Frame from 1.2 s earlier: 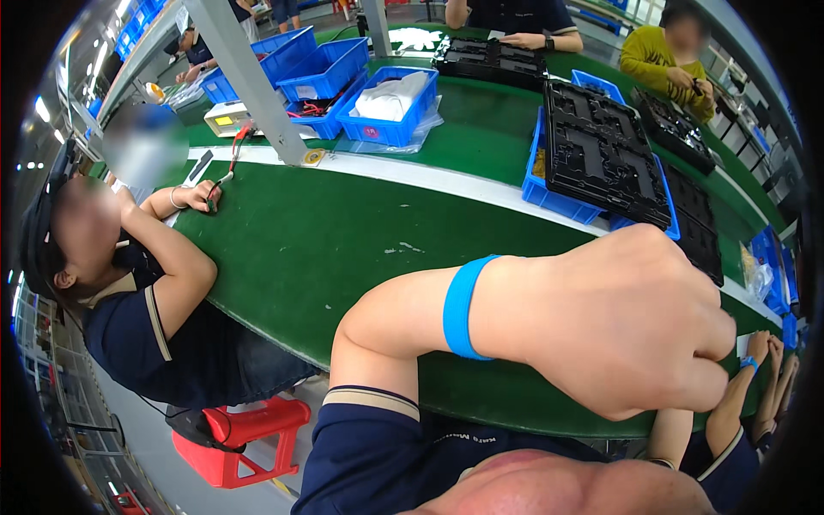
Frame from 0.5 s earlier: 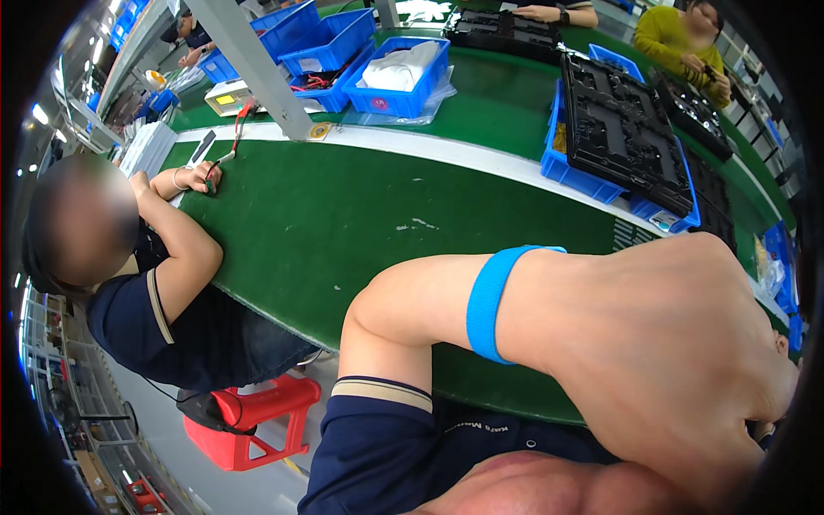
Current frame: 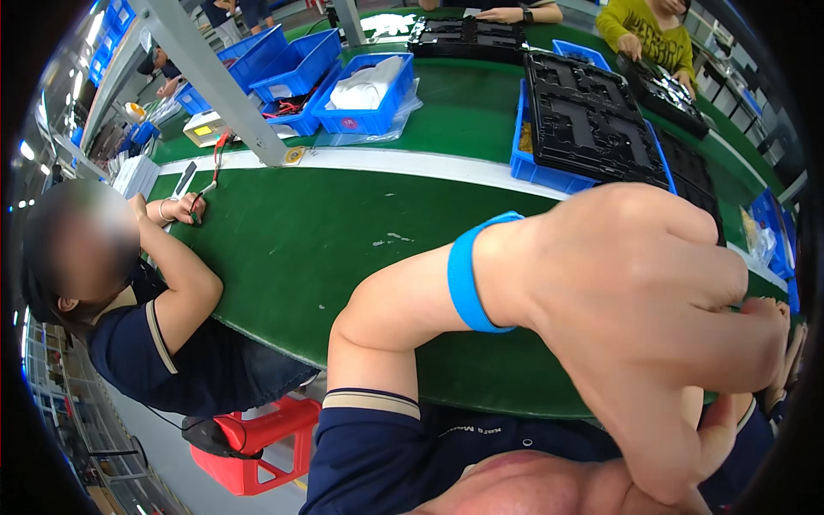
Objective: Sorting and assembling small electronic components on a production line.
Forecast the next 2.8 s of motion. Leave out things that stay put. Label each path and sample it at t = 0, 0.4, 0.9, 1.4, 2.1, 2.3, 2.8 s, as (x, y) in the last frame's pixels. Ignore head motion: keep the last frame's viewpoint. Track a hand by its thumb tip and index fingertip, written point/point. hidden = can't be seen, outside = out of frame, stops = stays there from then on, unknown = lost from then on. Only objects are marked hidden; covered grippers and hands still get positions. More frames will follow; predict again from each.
left hand: (694, 368)/(660, 346) (691, 349)/(667, 332) (667, 311)/(647, 299) (639, 272)/(629, 265) (572, 241)/(577, 240) (555, 235)/(561, 232) (586, 179)/(600, 178)

